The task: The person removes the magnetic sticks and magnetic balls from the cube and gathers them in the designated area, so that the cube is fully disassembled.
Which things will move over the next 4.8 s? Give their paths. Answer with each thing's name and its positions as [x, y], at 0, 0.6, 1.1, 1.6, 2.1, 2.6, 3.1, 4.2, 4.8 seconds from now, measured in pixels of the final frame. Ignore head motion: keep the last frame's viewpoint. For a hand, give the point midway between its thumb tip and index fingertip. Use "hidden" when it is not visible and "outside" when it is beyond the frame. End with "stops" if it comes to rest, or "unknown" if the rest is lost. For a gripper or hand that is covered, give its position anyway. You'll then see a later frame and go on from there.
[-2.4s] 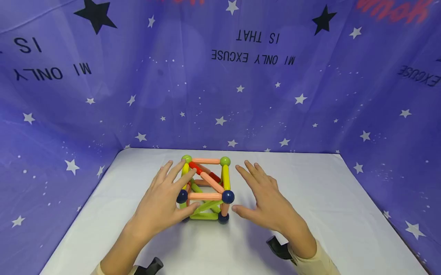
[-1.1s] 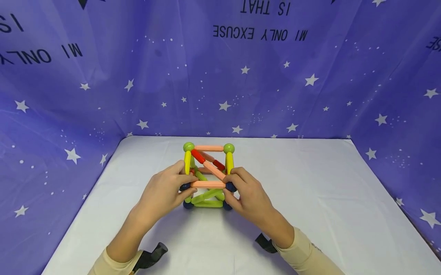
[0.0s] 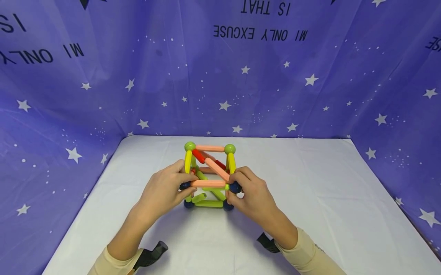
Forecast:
dark blue magnetic ball: [235, 187] [235, 188] [237, 187] [238, 187] [239, 187] [243, 184] [262, 170] [263, 159] [263, 158]
long green magnetic stick: [223, 186] [223, 186] [223, 186] [218, 182] [218, 180] [223, 176] [236, 174] [264, 181] [273, 176]
long pink magnetic stick: [218, 170] [217, 171] [218, 171] [220, 170] [222, 170] [227, 165] [238, 155] [259, 182] hidden
right hand: [229, 189] [229, 189] [230, 189] [230, 188] [232, 189] [239, 183] [256, 167] [261, 155] [259, 156]

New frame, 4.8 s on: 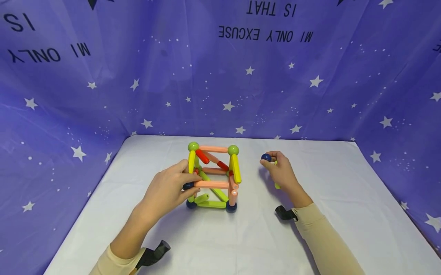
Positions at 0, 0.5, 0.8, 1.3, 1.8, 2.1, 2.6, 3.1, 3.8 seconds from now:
dark blue magnetic ball: [266, 159] [259, 154] stops
long green magnetic stick: [276, 177] [270, 168] [269, 168] [271, 168] [277, 179] [277, 185] [263, 179] [255, 175] [251, 179]
long pink magnetic stick: hidden hidden hidden hidden hidden hidden [272, 184] [268, 182] [262, 179]
right hand: [263, 157] [256, 154] [255, 155] [258, 153] [268, 162] [271, 170] [261, 167] [253, 165] [262, 164]

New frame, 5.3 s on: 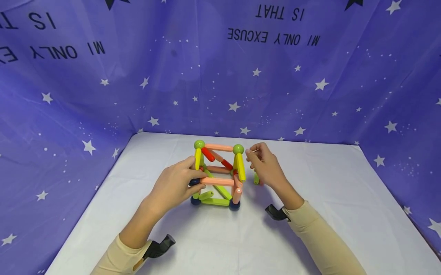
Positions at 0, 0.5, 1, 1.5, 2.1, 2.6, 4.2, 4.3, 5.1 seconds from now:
long yellow magnetic stick: [240, 167] [244, 157] [256, 163] [272, 176] [266, 175] stops
long pink magnetic stick: [217, 182] [217, 182] [217, 182] [217, 182] [217, 182] [216, 181] [258, 167] [261, 165] [272, 177]
right hand: [247, 151] [243, 157] [250, 154] [270, 167] [265, 165] [223, 174] [257, 170] [261, 168] [274, 175]

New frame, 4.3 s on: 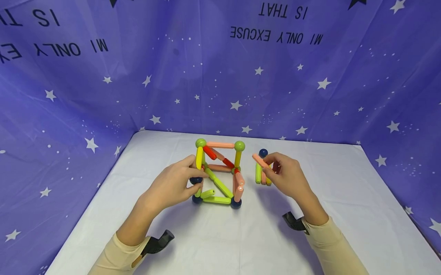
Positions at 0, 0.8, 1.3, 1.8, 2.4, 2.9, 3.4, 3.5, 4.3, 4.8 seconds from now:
long pink magnetic stick: [263, 164] [274, 176] stops
long pink magnetic stick: [240, 180] [240, 180] [240, 180] [240, 179] [256, 170] [273, 167] [283, 173] [282, 176] stops
right hand: [263, 167] [275, 174] [247, 172] [238, 176] [255, 166] [271, 161] [282, 168] [282, 171] [258, 170] [239, 198]

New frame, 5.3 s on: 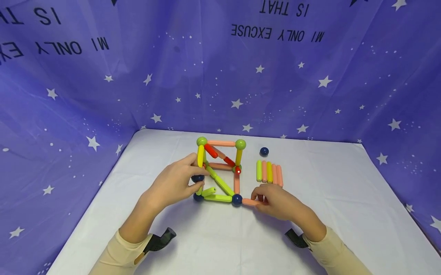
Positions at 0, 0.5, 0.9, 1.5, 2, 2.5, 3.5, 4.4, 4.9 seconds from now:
long pink magnetic stick: [255, 202] [264, 193] [283, 171] [284, 176] stops
short red magnetic stick: [238, 170] [238, 170] [238, 170] [238, 170] [244, 169] [244, 172] [251, 170] [296, 170] [295, 174]
right hand: [254, 206] [263, 194] [284, 172] [286, 172] [236, 171] [242, 174] [253, 172] [296, 173] [293, 177]

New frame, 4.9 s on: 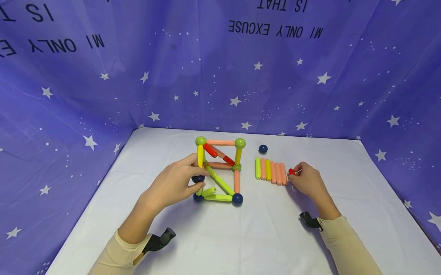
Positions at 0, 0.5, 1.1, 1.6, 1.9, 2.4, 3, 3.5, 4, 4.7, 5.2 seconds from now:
short red magnetic stick: [294, 172] [270, 190] [262, 203] stops
short red magnetic stick: [210, 150] [210, 150] [210, 150] [210, 150] [210, 151] [216, 166] [264, 176] [272, 196] [267, 200] stops
right hand: [292, 175] [269, 192] [259, 195] [218, 163] [209, 154] [218, 167] [267, 180] [272, 200] [268, 203] [224, 192] [206, 205]

